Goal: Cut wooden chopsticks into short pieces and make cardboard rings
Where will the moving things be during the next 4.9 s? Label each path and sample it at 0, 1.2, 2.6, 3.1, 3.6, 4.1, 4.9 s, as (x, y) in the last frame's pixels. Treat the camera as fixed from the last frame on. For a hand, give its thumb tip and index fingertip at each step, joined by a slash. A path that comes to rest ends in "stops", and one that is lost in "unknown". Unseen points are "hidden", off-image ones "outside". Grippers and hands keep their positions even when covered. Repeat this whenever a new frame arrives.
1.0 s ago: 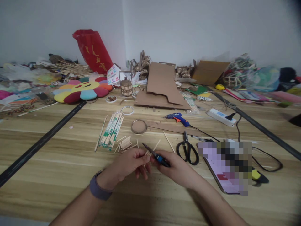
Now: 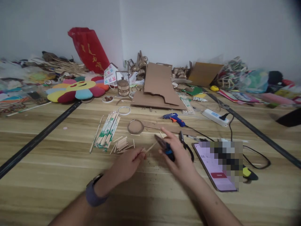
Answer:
blue-handled pliers: (166, 147) (155, 159) (152, 154) (167, 145) (166, 147) (156, 160) (151, 163)
long wooden chopstick: (163, 136) (163, 136) (163, 136) (163, 136) (163, 136) (151, 161) (149, 163)
short chopstick section: (150, 149) (150, 164) (142, 151) hidden hidden hidden hidden
left hand: (143, 153)/(143, 161) (152, 156)/(150, 164) (149, 150)/(149, 158) (131, 142)/(130, 144) (132, 139)/(134, 137) (130, 139)/(131, 143) (151, 164)/(141, 175)
right hand: (161, 149)/(158, 145) (154, 163)/(151, 162) (146, 160)/(148, 148) (174, 151)/(170, 148) (173, 153)/(169, 149) (164, 168)/(156, 160) (153, 157)/(150, 158)

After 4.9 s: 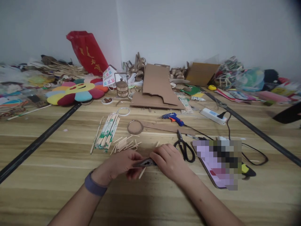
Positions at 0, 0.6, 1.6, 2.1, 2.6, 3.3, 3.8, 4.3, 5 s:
blue-handled pliers: (150, 162) (160, 144) (163, 149) stops
long wooden chopstick: (149, 161) (129, 132) (124, 132) (128, 134) (136, 137) (144, 142) (145, 131) (148, 128) (165, 137)
left hand: (150, 163)/(141, 174) (134, 137)/(135, 145) (128, 134)/(130, 142) (132, 136)/(132, 144) (138, 141)/(135, 146) (146, 147)/(144, 155) (148, 149)/(147, 160) (150, 150)/(150, 162) (154, 158)/(155, 165)
right hand: (153, 156)/(150, 157) (158, 147)/(158, 142) (138, 159)/(135, 160) (173, 174)/(175, 183) outside (185, 176)/(177, 169) (145, 165)/(143, 142) (142, 169)/(155, 134) (152, 153)/(158, 133)

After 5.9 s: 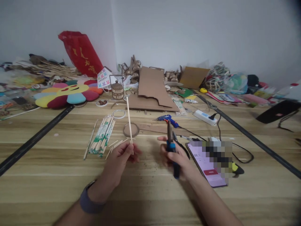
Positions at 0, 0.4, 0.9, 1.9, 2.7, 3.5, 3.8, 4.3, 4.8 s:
blue-handled pliers: (171, 147) (171, 154) (176, 154) (156, 155) (153, 160) stops
long wooden chopstick: (130, 125) (134, 126) (137, 128) (140, 132) (151, 138) stops
left hand: (136, 143)/(137, 149) (140, 146)/(140, 151) (141, 148)/(142, 155) (140, 146)/(140, 153) (147, 156)/(147, 167) (147, 158)/(147, 168) (148, 158)/(144, 168) (144, 157)/(144, 163) (144, 156)/(146, 167)
right hand: (164, 152)/(156, 139) (177, 163)/(151, 154) (186, 165)/(156, 155) (160, 166)/(151, 160) (160, 177)/(150, 168) (161, 176)/(151, 171) (160, 174)/(151, 170) (158, 173)/(145, 163) (157, 178)/(145, 167)

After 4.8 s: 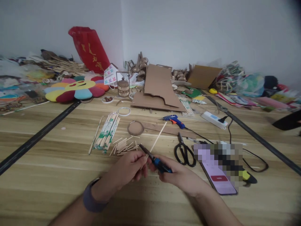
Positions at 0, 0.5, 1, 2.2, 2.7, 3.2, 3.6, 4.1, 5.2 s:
blue-handled pliers: (157, 161) (157, 162) (156, 161) (156, 157) (168, 155) (154, 167) (157, 160) (151, 162) (160, 166)
long wooden chopstick: (157, 139) (158, 141) (159, 141) (171, 153) (166, 153) (163, 155) (149, 142) (151, 143) (154, 151)
small cut chopstick pieces: hidden hidden hidden hidden (149, 161) (146, 163) (144, 165) hidden (145, 169)
left hand: (149, 156)/(151, 168) (150, 157)/(150, 166) (151, 157)/(148, 167) (148, 161)/(153, 163) (150, 154)/(148, 164) (153, 170)/(155, 171) (152, 159)/(152, 162) (153, 163)/(155, 163) (155, 162)/(152, 170)
right hand: (163, 180)/(150, 168) (163, 180)/(151, 170) (160, 175)/(150, 168) (156, 161)/(154, 157) (158, 158)/(159, 161) (156, 175)/(147, 152) (151, 167)/(149, 149) (146, 169)/(147, 150) (156, 175)/(155, 173)

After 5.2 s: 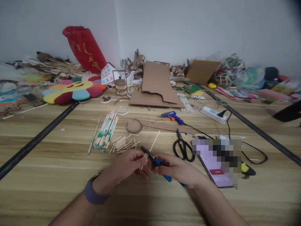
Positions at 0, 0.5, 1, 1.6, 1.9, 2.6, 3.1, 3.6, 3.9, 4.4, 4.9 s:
long wooden chopstick: (151, 148) (153, 149) (154, 148) (156, 149) (157, 149) (159, 149) (158, 149) (159, 148) (160, 146) stops
small cut chopstick pieces: (142, 166) (144, 166) (145, 163) (147, 163) (147, 163) (149, 161) (149, 162) (149, 160) stops
left hand: (152, 159)/(150, 166) (154, 161)/(151, 169) (154, 159)/(150, 168) (156, 160)/(152, 169) (157, 161)/(154, 170) (157, 162)/(155, 170) (157, 162)/(154, 170) (156, 161)/(152, 170) (152, 160)/(149, 171) (153, 158)/(149, 170) (154, 159)/(151, 172)
right hand: (154, 171)/(153, 169) (153, 171)/(151, 170) (160, 174)/(154, 176) (165, 174)/(154, 174) (165, 175)/(154, 175) (166, 174)/(153, 174) (165, 174)/(155, 174) (162, 171)/(157, 172) (156, 167)/(150, 166) (158, 167)/(150, 163) (160, 170)/(154, 168)

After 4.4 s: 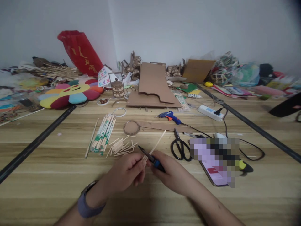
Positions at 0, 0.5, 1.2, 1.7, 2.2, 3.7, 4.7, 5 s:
blue-handled pliers: (155, 161) (155, 162) (154, 161) (154, 159) (152, 168) (160, 152) (151, 160) (153, 157)
long wooden chopstick: (156, 146) (157, 147) (155, 146) (154, 139) (148, 141) (156, 155) (153, 156) (142, 147)
left hand: (149, 160)/(146, 171) (150, 160)/(148, 173) (148, 159)/(146, 172) (145, 154)/(145, 164) (151, 158)/(151, 167) (148, 160)/(145, 170) (154, 164)/(149, 173) (146, 151)/(145, 157)
right hand: (155, 169)/(147, 165) (157, 171)/(150, 170) (153, 168)/(148, 168) (149, 162)/(147, 164) (147, 176)/(144, 168) (154, 157)/(156, 159) (148, 165)/(140, 153) (144, 167)/(148, 142)

